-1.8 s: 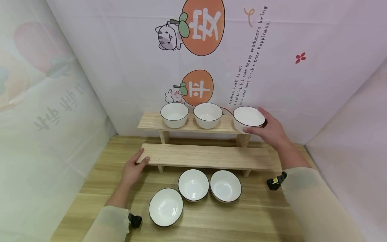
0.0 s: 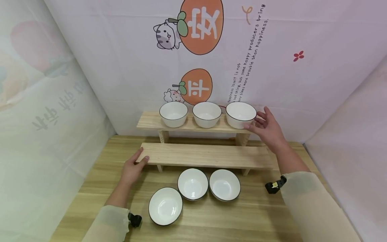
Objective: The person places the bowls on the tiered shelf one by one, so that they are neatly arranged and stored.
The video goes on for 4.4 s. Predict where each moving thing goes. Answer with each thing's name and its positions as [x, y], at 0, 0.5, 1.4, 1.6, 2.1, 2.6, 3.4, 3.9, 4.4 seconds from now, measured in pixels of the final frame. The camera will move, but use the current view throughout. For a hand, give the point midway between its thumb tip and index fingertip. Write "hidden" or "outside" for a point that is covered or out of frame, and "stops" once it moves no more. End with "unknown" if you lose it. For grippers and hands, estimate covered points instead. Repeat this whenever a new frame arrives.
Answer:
right hand: [260, 115] [264, 121] [258, 143] [255, 149] [246, 163] [243, 172] [236, 185] [233, 186] [232, 186]

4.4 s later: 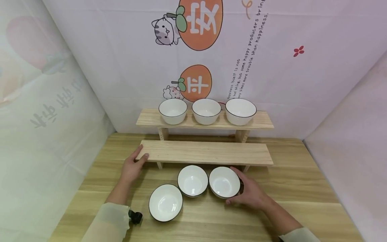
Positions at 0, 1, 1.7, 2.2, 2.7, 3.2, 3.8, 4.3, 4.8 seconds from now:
white bowl with black rim: [224, 182] [233, 176] [240, 162] [240, 156] [240, 150] [240, 147] stops
right hand: [231, 183] [241, 177] [248, 163] [248, 157] [250, 150] [249, 147] [255, 150] [263, 150] [264, 153]

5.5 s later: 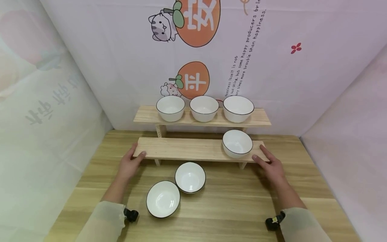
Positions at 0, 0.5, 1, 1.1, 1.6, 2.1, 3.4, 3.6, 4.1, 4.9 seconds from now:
white bowl with black rim: [163, 199] [163, 199] [163, 199] [163, 199] [163, 199] [163, 199] [165, 171] [168, 166] [179, 156] [198, 148]
left hand: [144, 146] [135, 156] [157, 181] [160, 188] [165, 199] [166, 199] [168, 172] [171, 167] [183, 157] [200, 146]

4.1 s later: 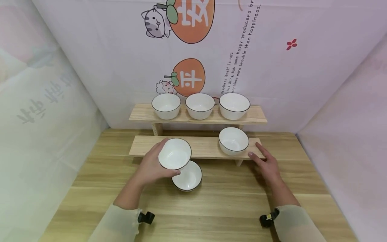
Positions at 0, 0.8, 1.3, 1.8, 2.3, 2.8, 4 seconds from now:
white bowl with black rim: [175, 155] [194, 146] [199, 143] stops
left hand: [178, 155] [196, 145] [201, 142] [203, 139] [204, 139] [201, 140] [188, 156]

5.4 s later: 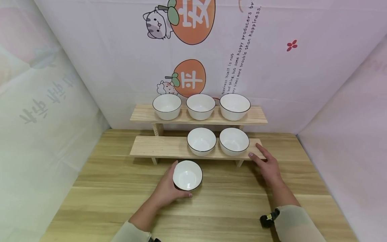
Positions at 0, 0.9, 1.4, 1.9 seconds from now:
white bowl with black rim: [187, 175] [184, 173] [178, 166] [175, 159]
left hand: [188, 177] [185, 174] [180, 167] [176, 160]

